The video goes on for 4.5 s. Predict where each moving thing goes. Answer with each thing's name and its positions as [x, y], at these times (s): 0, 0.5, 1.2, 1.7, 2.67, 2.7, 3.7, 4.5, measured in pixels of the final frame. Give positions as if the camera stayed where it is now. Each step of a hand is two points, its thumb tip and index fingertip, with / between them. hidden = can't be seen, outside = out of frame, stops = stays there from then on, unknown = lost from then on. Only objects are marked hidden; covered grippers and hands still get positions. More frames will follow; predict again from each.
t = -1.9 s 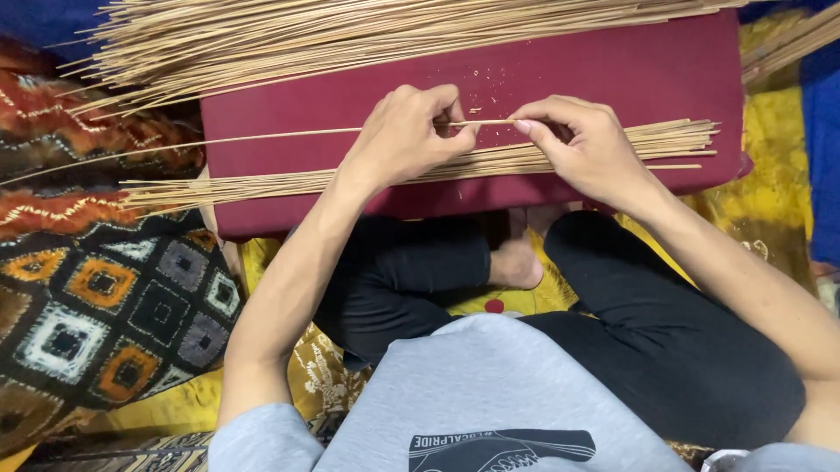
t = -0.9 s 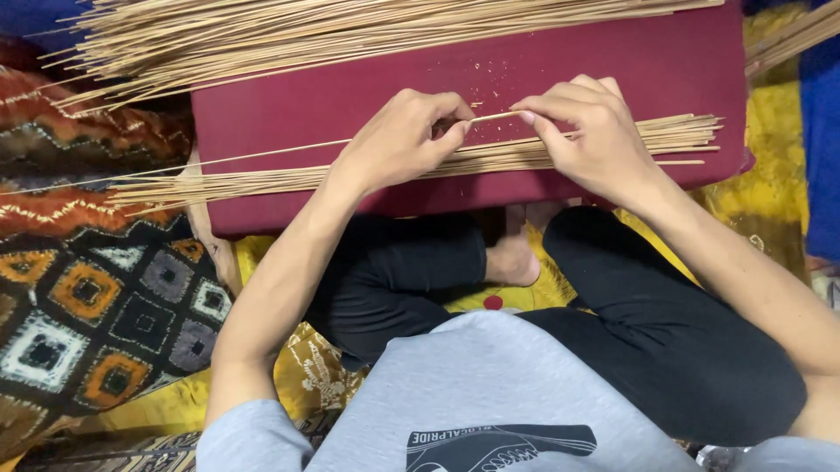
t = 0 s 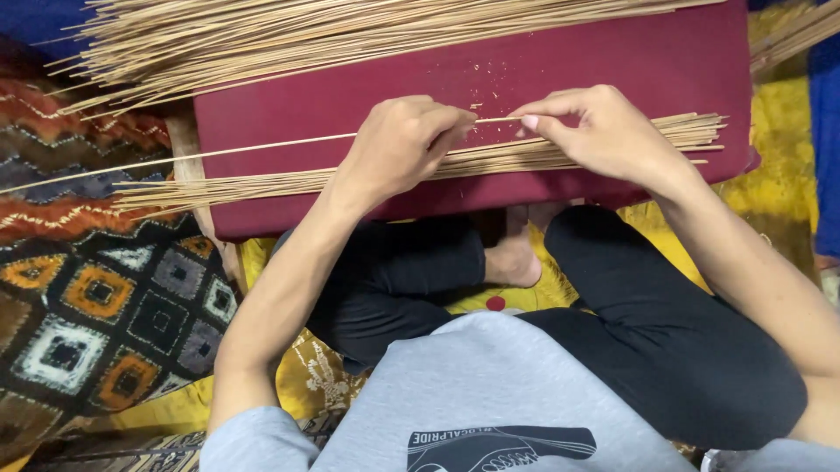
long thin tan reed stick: [269, 146] [269, 138] [271, 138] [271, 146] [274, 141] [274, 145] [270, 132] [269, 122]
left hand: [460, 128]/[464, 118] [454, 123]/[463, 110] [452, 123]/[468, 111] [478, 124]/[476, 116] [476, 130]/[472, 129] [477, 131]/[473, 129] [468, 127]/[474, 120] [465, 122]/[471, 115]
right hand: [533, 123]/[520, 115] [526, 115]/[510, 107] [529, 118]/[513, 107] [512, 120]/[498, 116] [510, 123]/[505, 124] [512, 120]/[507, 121] [503, 138]/[504, 121] [513, 124]/[543, 137]

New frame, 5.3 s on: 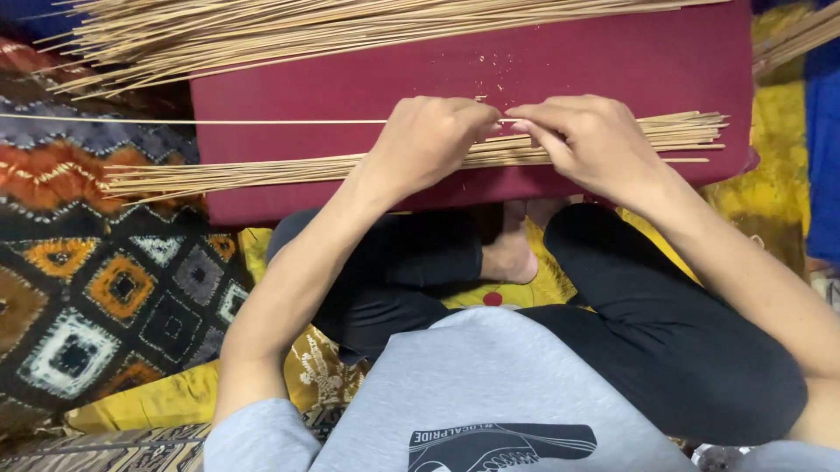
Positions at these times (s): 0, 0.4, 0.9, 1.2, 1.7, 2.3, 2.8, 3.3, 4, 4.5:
long thin tan reed stick: [269, 122] [271, 107] [281, 127] [283, 126] [288, 125] [295, 113] [330, 138] [362, 125] [392, 144] [409, 113]
left hand: [483, 123]/[490, 125] [467, 122]/[467, 118] [477, 131]/[482, 124] [465, 127]/[466, 124] [478, 130]/[447, 138] [483, 120]/[451, 124] [484, 138]/[485, 141] [470, 124]/[471, 132] [468, 139]/[466, 151] [444, 114]/[454, 120]
right hand: [529, 126]/[513, 121] [534, 127]/[524, 119] [528, 134]/[517, 128] [543, 127]/[528, 122] [533, 130]/[521, 124] [534, 127]/[523, 121] [522, 136]/[512, 136] [533, 126]/[521, 124] [521, 141]/[518, 150] [545, 114]/[533, 114]

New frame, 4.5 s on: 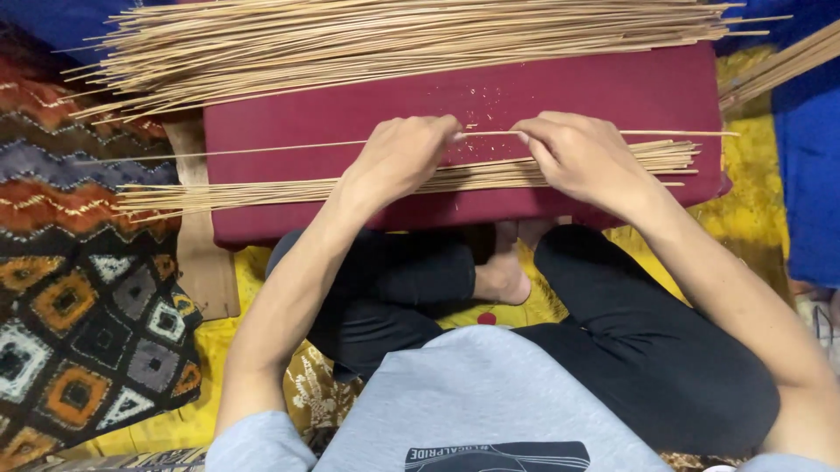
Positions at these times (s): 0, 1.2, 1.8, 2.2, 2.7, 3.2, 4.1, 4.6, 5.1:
long thin tan reed stick: [404, 138] [492, 142] [561, 174] [573, 176] [598, 189] [629, 196] [665, 214] [701, 221] [714, 235]
left hand: [437, 138]/[447, 144] [432, 157]/[448, 142] [446, 156]/[459, 149] [446, 156]/[454, 161] [462, 163]/[469, 167] [449, 138]/[460, 141] [455, 136]/[465, 141] [478, 156]/[479, 161] [479, 138]/[473, 82]
right hand: [531, 138]/[521, 138] [526, 149]/[516, 157] [520, 164]/[516, 178] [516, 172]/[499, 174] [510, 171]/[489, 173] [522, 159]/[500, 160] [525, 159]/[506, 165] [510, 167]/[503, 183] [508, 152]/[495, 156]

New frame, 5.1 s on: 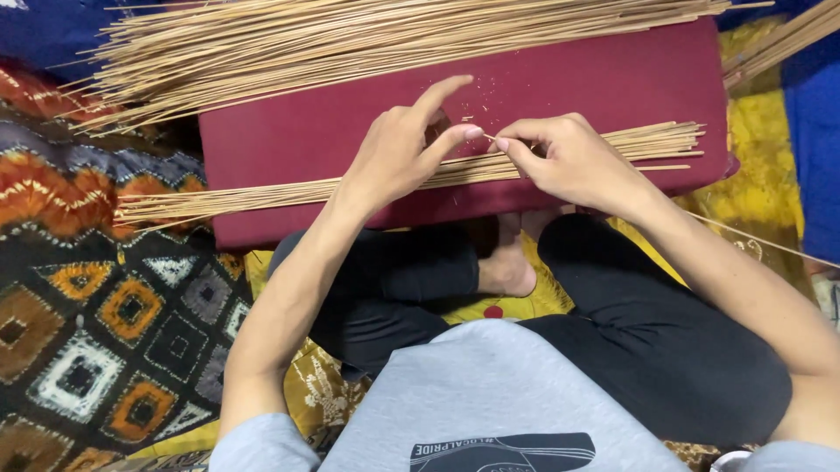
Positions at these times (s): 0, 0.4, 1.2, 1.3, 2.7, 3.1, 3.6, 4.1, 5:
long thin tan reed stick: [722, 226] [706, 220] [614, 142] [588, 131] [421, 166] [384, 155] [341, 147] [301, 167] [285, 162]
left hand: [475, 132]/[466, 75] [444, 88]/[455, 86] [467, 125]/[484, 122] [450, 119]/[468, 118] [489, 151]/[504, 149] [472, 142]/[488, 136] [452, 127]/[466, 119] [474, 143]/[489, 135] [471, 138]/[468, 129]
right hand: [505, 146]/[492, 151] [513, 127]/[495, 119] [512, 137]/[498, 128] [516, 134]/[503, 125] [503, 154]/[492, 143] [505, 145]/[497, 136] [528, 128]/[519, 116] [523, 144]/[498, 123] [532, 133]/[510, 119]

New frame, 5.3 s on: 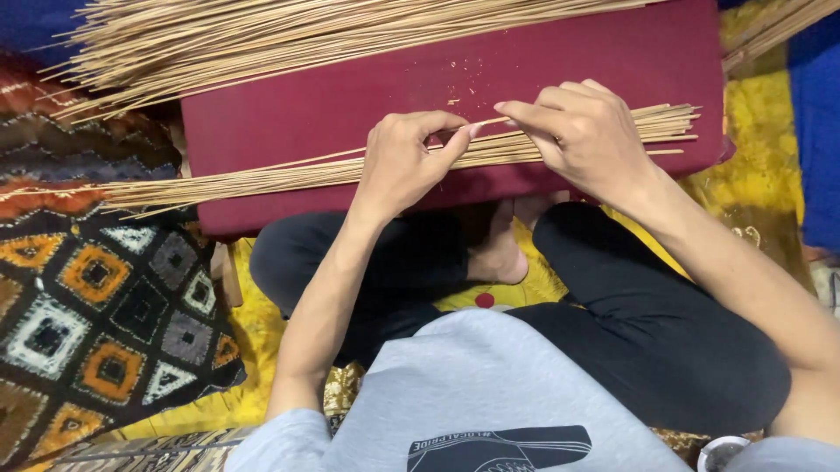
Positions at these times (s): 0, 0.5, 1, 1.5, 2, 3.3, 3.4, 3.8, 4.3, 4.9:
long thin tan reed stick: [269, 168] [275, 149] [274, 141] [271, 123] [273, 132] [266, 136] [268, 135] [266, 112] [269, 125] [271, 126]
left hand: [471, 131]/[462, 129] [471, 122]/[465, 122] [476, 124]/[457, 132] [474, 122]/[480, 119] [469, 123]/[472, 116] [475, 127]/[479, 125] [466, 120]/[468, 114] [471, 115]/[467, 112] [471, 135]/[481, 110] [479, 126]/[483, 113]
right hand: [529, 122]/[504, 106] [531, 118]/[501, 99] [524, 122]/[499, 100] [521, 121]/[499, 111] [520, 120]/[495, 110] [509, 128]/[488, 114] [521, 114]/[498, 98] [512, 117]/[493, 113] [516, 119]/[494, 126] [517, 119]/[499, 129]

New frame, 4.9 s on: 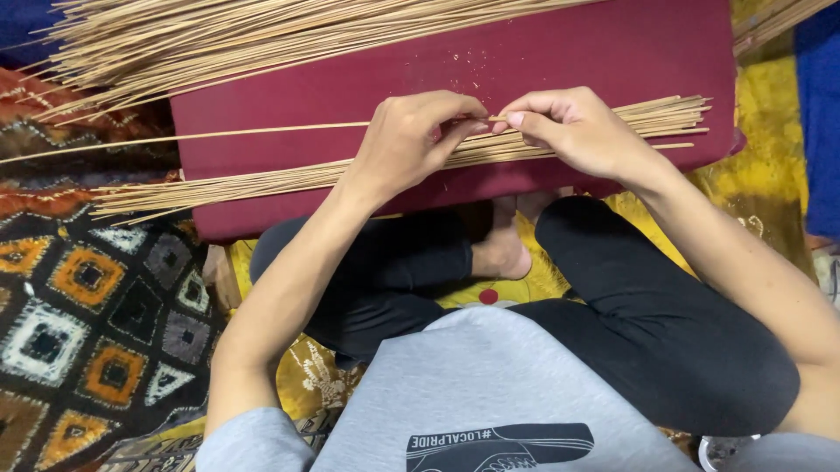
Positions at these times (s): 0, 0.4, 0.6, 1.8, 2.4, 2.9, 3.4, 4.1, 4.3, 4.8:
long thin tan reed stick: [269, 128] [266, 141] [264, 142] [265, 140] [269, 135] [272, 129] [278, 149] [280, 151] [281, 152] [281, 145]
left hand: [476, 126]/[480, 113] [472, 134]/[475, 119] [468, 132]/[473, 120] [461, 130]/[471, 124] [458, 129]/[470, 116] [470, 120]/[463, 109] [468, 129]/[481, 115] [470, 129]/[486, 110] [473, 128]/[486, 109] [458, 123]/[458, 114]
right hand: [514, 119]/[496, 130] [511, 124]/[494, 133] [511, 123]/[494, 133] [513, 127]/[490, 119] [521, 123]/[503, 115] [520, 121]/[509, 117] [538, 123]/[523, 118] [539, 124]/[522, 115] [534, 125]/[517, 118] [555, 119]/[539, 109]

